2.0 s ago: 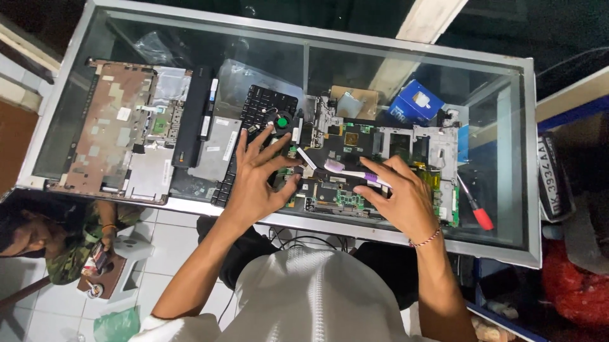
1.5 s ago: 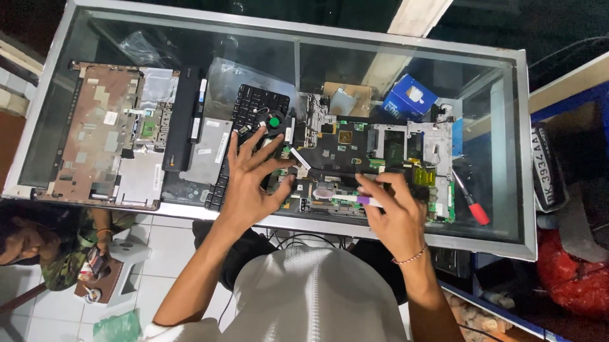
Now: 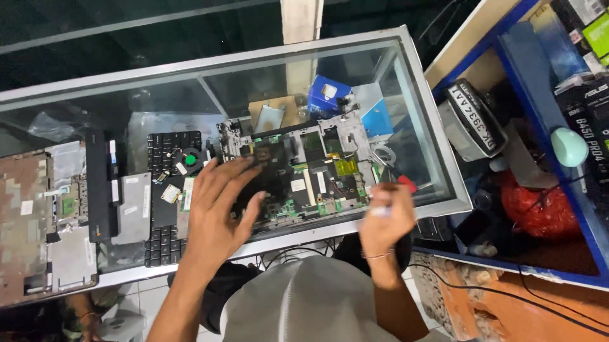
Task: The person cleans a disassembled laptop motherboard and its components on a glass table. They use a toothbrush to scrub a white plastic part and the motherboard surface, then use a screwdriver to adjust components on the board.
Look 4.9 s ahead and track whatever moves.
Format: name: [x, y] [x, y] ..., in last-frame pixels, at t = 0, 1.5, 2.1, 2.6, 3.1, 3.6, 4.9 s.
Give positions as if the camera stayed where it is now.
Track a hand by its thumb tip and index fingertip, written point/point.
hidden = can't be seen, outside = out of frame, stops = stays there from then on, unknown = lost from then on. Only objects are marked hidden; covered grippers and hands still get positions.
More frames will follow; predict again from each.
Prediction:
white and purple toothbrush: [381, 210] [436, 140] [423, 144] [417, 146] stops
red-handled screwdriver: [398, 178] [398, 178] [398, 178] [398, 178] [398, 178] [402, 166] [411, 163]
left hand: [263, 192]/[263, 171] [371, 116]/[370, 118] [368, 119]/[366, 117] [372, 112]/[372, 112] [358, 129]/[359, 127] [379, 140]/[380, 142] [372, 122]/[374, 126]
right hand: [388, 186]/[371, 194] [432, 162]/[441, 145] [424, 165]/[428, 155] [427, 165]/[426, 156] [387, 167]/[403, 162] [393, 163]/[400, 165] [406, 161]/[411, 163]

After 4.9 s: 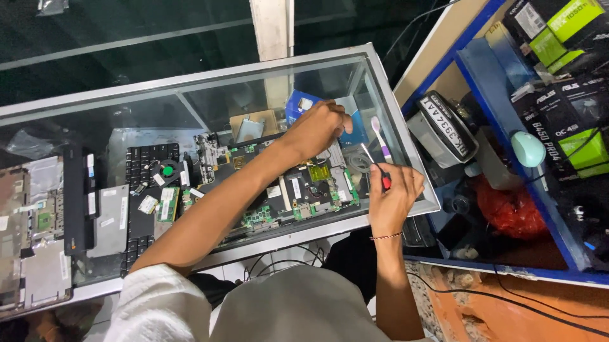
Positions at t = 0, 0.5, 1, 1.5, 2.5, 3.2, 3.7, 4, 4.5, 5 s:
red-handled screwdriver: [379, 169] [393, 185] [319, 223] [271, 239] [271, 223] [297, 211] [277, 194] [249, 199] [243, 199] [239, 201]
left hand: [341, 132]/[343, 135] [280, 154]/[275, 133] [189, 223]/[193, 215] [203, 245]/[197, 243] [221, 215]/[222, 205] [189, 222]/[182, 207] [184, 220]/[182, 213] [180, 220]/[174, 209] [181, 220]/[177, 212] [182, 220]/[181, 215]
right hand: [373, 166]/[378, 168] [389, 171]/[389, 169] [320, 229]/[320, 217] [274, 242]/[265, 227] [271, 227]/[272, 218] [296, 219]/[302, 206] [281, 197]/[281, 187] [255, 199]/[250, 195] [252, 201]/[245, 196] [249, 202]/[239, 199]

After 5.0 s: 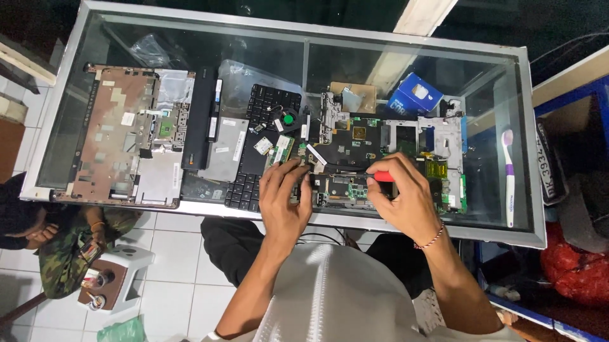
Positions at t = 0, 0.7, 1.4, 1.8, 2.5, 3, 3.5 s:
red-handled screwdriver: [367, 175] [344, 175] [329, 170] stops
right hand: [373, 178]/[369, 172] [356, 173]/[346, 175] [342, 171]/[326, 159] [349, 174]/[320, 164] [324, 168]/[330, 151] [324, 167]/[328, 145] [326, 170]/[332, 149]

